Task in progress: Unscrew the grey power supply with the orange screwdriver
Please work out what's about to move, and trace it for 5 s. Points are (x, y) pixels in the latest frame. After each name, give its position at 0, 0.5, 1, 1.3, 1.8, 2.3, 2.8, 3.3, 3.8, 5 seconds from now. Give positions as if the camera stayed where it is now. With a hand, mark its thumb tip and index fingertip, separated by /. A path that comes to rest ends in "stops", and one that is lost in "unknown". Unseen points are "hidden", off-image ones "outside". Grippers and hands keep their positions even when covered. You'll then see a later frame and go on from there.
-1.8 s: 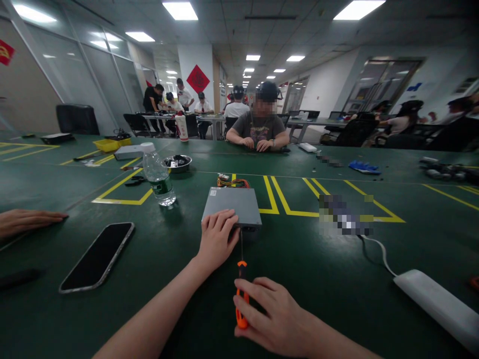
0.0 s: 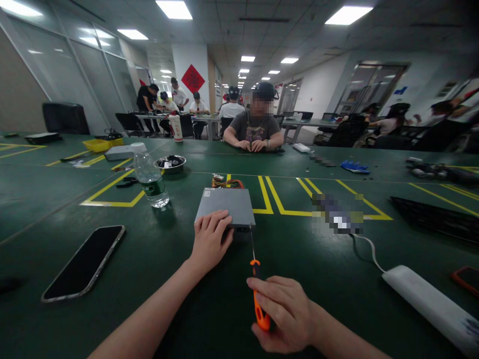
right hand: (259, 327)/(253, 301) (255, 323)/(244, 305) (247, 336)/(240, 308) (247, 331)/(250, 312) (243, 334)/(250, 313) (245, 327)/(247, 312) (246, 322)/(250, 314) (242, 330)/(241, 307) (245, 331)/(239, 309) (242, 327)/(241, 312)

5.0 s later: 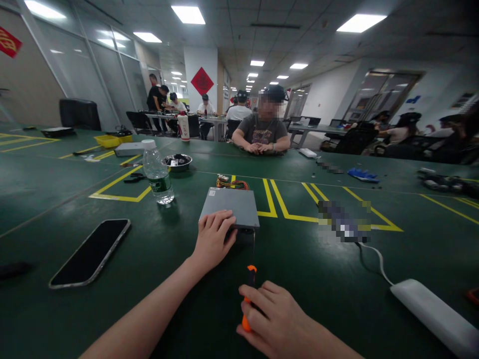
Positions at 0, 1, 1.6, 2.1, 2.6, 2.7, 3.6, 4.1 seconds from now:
orange and black screwdriver: (251, 281) (245, 283) (244, 279) (244, 280) (243, 280) (242, 280) stops
right hand: (242, 329)/(241, 313) (247, 332)/(240, 310) (250, 327)/(242, 308) (249, 329)/(241, 310) (246, 327)/(239, 310) (242, 329)/(235, 310) (233, 336)/(234, 307) (236, 333)/(231, 305)

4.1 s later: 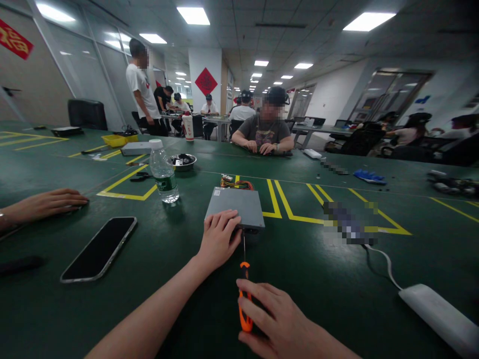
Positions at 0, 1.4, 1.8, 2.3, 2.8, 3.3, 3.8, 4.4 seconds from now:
orange and black screwdriver: (245, 280) (242, 279) (243, 280) (241, 280) (245, 279) (258, 275) stops
left hand: (238, 231)/(242, 221) (239, 230)/(241, 221) (239, 231)/(241, 222) (239, 230)/(242, 221) (231, 228)/(237, 230) (237, 231)/(241, 214) stops
right hand: (242, 333)/(238, 305) (239, 330)/(231, 304) (240, 331)/(235, 302) (238, 335)/(231, 304) (241, 329)/(234, 311) (260, 299)/(253, 295) (247, 287)/(255, 280) (254, 286)/(258, 280)

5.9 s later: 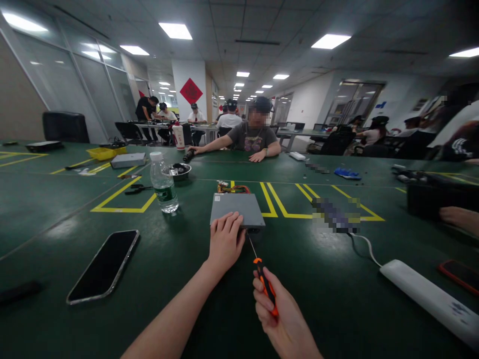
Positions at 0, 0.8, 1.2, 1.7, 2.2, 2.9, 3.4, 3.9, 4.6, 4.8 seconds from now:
orange and black screwdriver: (262, 273) (261, 273) (259, 274) (259, 274) (276, 275) (278, 273) (280, 271) (281, 271) (281, 271) (278, 268)
right hand: (260, 267)/(255, 275) (257, 264)/(257, 272) (259, 264)/(255, 270) (259, 268)/(253, 270) (277, 271)/(270, 274) (276, 276)/(276, 269) (279, 290)/(276, 269) (283, 290)/(280, 272) (282, 294)/(281, 269) (280, 295)/(273, 270)

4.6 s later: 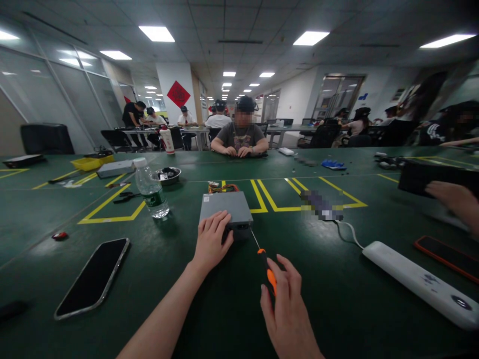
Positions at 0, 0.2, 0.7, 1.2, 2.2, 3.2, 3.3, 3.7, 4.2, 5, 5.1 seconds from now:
right hand: (266, 284)/(266, 260) (265, 285)/(259, 262) (263, 284)/(256, 263) (265, 285)/(259, 264) (266, 281)/(265, 261) (263, 282)/(265, 261) (260, 284)/(264, 259) (265, 278)/(268, 256) (268, 279)/(268, 259) (268, 277)/(269, 264) (267, 279)/(267, 265)

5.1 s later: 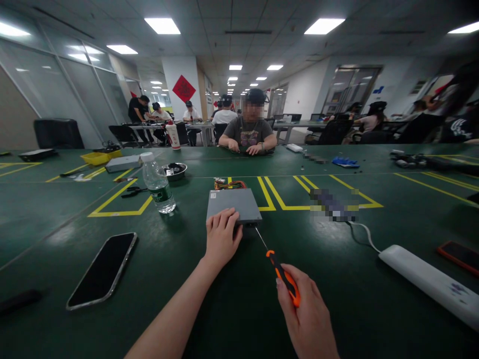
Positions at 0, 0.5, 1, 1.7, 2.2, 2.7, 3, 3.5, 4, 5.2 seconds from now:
orange and black screwdriver: (275, 263) (262, 261) (262, 261) (260, 262) (262, 261) (255, 264) (261, 261) (258, 262) (254, 264) (254, 266)
right hand: (279, 282)/(278, 267) (267, 280)/(266, 263) (266, 280)/(265, 263) (260, 284)/(262, 264) (265, 286)/(261, 270) (257, 286)/(258, 268) (264, 280)/(265, 268) (260, 284)/(260, 266) (255, 287)/(258, 272) (254, 281)/(257, 269)

